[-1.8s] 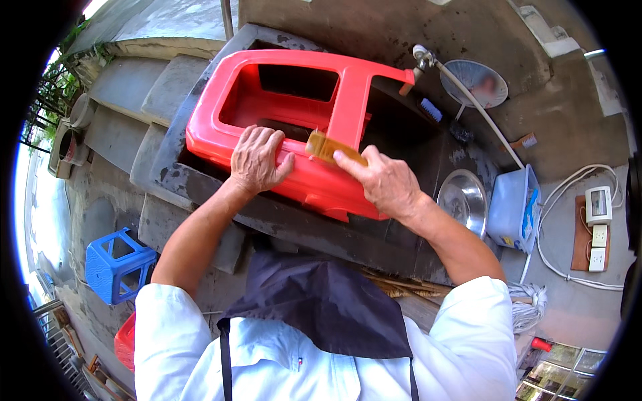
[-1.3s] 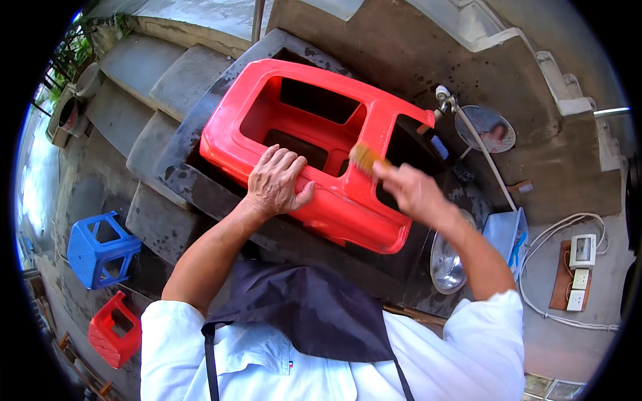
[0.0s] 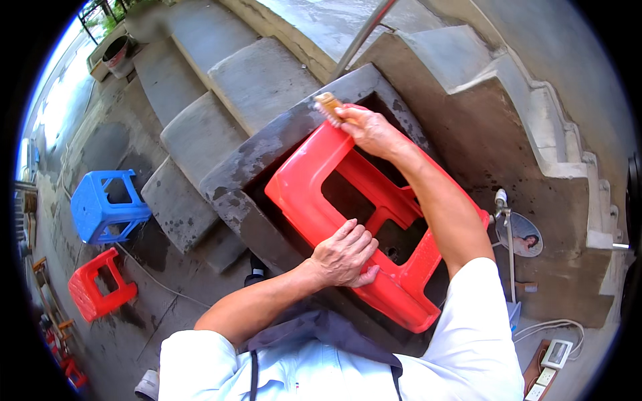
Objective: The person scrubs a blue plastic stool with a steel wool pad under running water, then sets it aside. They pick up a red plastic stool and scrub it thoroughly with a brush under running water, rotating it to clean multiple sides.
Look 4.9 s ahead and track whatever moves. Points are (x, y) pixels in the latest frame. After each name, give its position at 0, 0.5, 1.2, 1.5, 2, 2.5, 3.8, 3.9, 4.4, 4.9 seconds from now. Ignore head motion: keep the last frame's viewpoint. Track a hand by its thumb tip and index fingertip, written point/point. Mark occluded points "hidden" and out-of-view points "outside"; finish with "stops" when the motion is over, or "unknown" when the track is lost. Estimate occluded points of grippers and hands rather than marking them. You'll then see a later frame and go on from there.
red plastic stool: (371, 213) (369, 214) (367, 222) (381, 224) (360, 197) (368, 205) (374, 222) (376, 218) (378, 224) (382, 224)
wooden scrub brush: (337, 113) (344, 140) (318, 177) (456, 268) (437, 321) (458, 323) (411, 291) (414, 257) (451, 235) (410, 296)
left hand: (375, 265)/(371, 243) (377, 264)/(375, 242) (361, 258)/(366, 243) (310, 199)/(298, 174) (283, 156)/(280, 139) (282, 160)/(284, 145) (336, 197)/(335, 192) (338, 197)/(336, 192) (340, 203)/(331, 195) (347, 224)/(343, 211)
right hand: (340, 124)/(334, 115) (356, 159)/(348, 145) (323, 189)/(316, 172) (463, 270)/(459, 250) (432, 328)/(443, 317) (462, 321)/(460, 318) (408, 306)/(414, 286) (414, 276)/(421, 255) (445, 250)/(453, 231) (408, 318)/(413, 295)

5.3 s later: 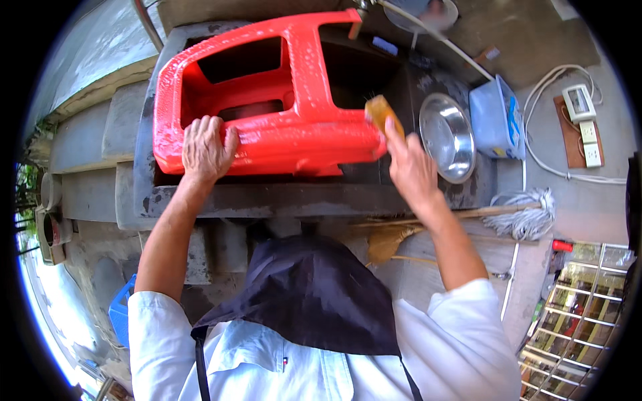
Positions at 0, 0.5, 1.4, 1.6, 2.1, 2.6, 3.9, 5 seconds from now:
wooden scrub brush: (387, 122) (386, 141) (382, 162) (387, 159) (388, 161) (387, 167) (390, 131) (380, 110)
right hand: (395, 150)/(390, 120) (386, 169)/(386, 137) (402, 174)/(382, 161) (405, 174)/(387, 155) (406, 181)/(386, 158) (406, 189)/(388, 164) (397, 162)/(392, 129) (378, 144)/(384, 111)

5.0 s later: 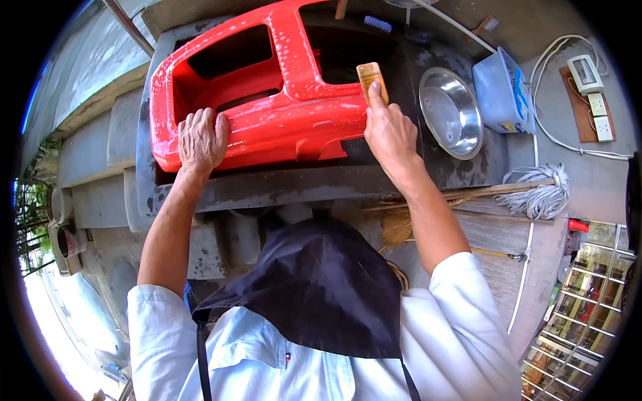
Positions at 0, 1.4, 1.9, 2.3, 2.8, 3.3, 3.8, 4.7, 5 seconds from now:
wooden scrub brush: (374, 88) (381, 145) (380, 145) (379, 156) (371, 144) (379, 144) (385, 149) (296, 145) (206, 166)
left hand: (222, 117)/(213, 120) (219, 119)/(211, 121) (217, 120)/(209, 121) (216, 122)/(208, 124) (217, 119)/(209, 121) (217, 121)/(209, 122) (218, 120)/(210, 122) (161, 139)/(154, 131) (158, 147)/(162, 136)
right hand: (376, 123)/(379, 89) (398, 165)/(375, 143) (399, 167)/(376, 143) (398, 179)/(377, 152) (395, 169)/(374, 141) (401, 166)/(376, 142) (407, 168)/(383, 147) (331, 158)/(289, 144) (236, 171)/(199, 163)

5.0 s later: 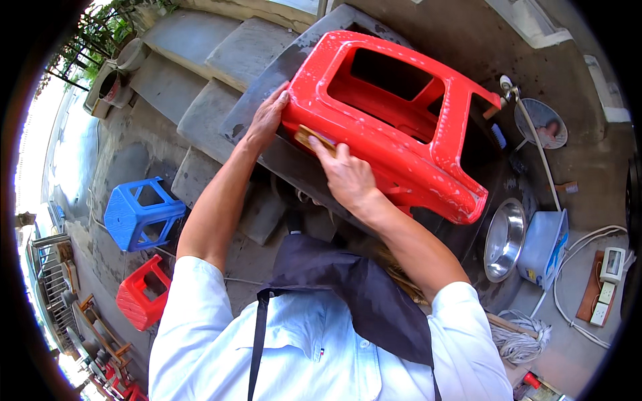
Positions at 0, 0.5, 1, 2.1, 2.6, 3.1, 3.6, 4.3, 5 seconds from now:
red plastic stool: (389, 122) (391, 120) (392, 123) (401, 131) (398, 135) (400, 137) (402, 136) (389, 137) (399, 139)
wooden scrub brush: (318, 143) (434, 166) (486, 223) (521, 151) (471, 168) (479, 123) (489, 188) (498, 236) (461, 160)
left hand: (284, 92)/(291, 85) (297, 99)/(297, 90) (289, 100)/(295, 98) (315, 105)/(285, 77) (323, 98)/(306, 69) (326, 98)/(307, 72) (328, 99)/(310, 74) (321, 92)/(297, 69) (329, 92)/(307, 72)
right hand: (338, 168)/(314, 136) (431, 191)/(438, 158) (485, 215)/(481, 205) (527, 131)/(518, 131) (455, 165)/(461, 137) (462, 121)/(464, 100) (478, 188)/(484, 166) (495, 242)/(499, 228) (456, 165)/(452, 146)

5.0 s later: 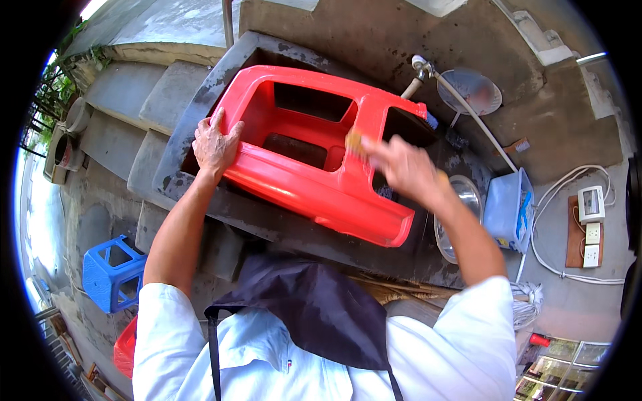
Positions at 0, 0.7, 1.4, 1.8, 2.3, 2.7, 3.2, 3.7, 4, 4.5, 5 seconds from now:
red plastic stool: (319, 152) (320, 151) (309, 149) (301, 135) (281, 140) (301, 144) (297, 143) (300, 147) (299, 149) (300, 151) (307, 141)
wooden scrub brush: (381, 157) (382, 171) (258, 78) (373, 90) (240, 109) (258, 111) (275, 62) (286, 155) (248, 131) (254, 122) (341, 189)
left hand: (241, 125)/(220, 110) (248, 125)/(226, 112) (220, 129)/(218, 123) (226, 127)/(224, 121) (222, 127)/(218, 123) (217, 125)/(220, 123) (219, 126)/(213, 125) (198, 127)/(223, 118) (194, 124)/(225, 117) (230, 130)/(226, 119) (255, 127)/(251, 112)
right hand: (377, 164)/(369, 146) (380, 182)/(367, 161) (260, 82)/(260, 75) (376, 91)/(372, 82) (253, 114)/(237, 107) (267, 112)/(253, 105) (273, 67)/(273, 61) (291, 172)/(273, 155) (257, 144)/(243, 127) (264, 136)/(251, 120) (345, 210)/(334, 183)

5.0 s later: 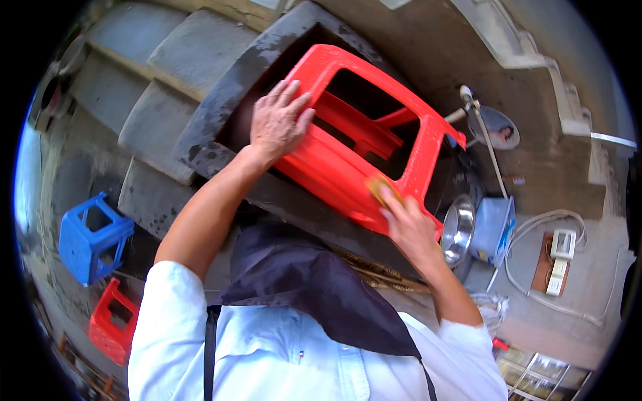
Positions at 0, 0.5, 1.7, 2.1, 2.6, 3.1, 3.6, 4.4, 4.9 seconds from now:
red plastic stool: (361, 140) (370, 149) (363, 151) (363, 152) (369, 150) stops
wooden scrub brush: (387, 194) (428, 230) (412, 181) (423, 143) (416, 224) (439, 234) (429, 242) (425, 227) (434, 235)
left hand: (309, 112)/(305, 94) (305, 111)/(308, 94) (336, 138)/(322, 137) (336, 142)/(324, 140) (337, 138)/(324, 137) (337, 141)/(325, 139) (335, 141)/(323, 138) stops
right hand: (387, 214)/(383, 188) (423, 246)/(428, 227) (406, 189)/(409, 169) (424, 152)/(426, 139) (408, 234)/(410, 211) (429, 248)/(437, 229) (424, 257)/(431, 238) (422, 240)/(429, 226) (424, 249)/(435, 230)

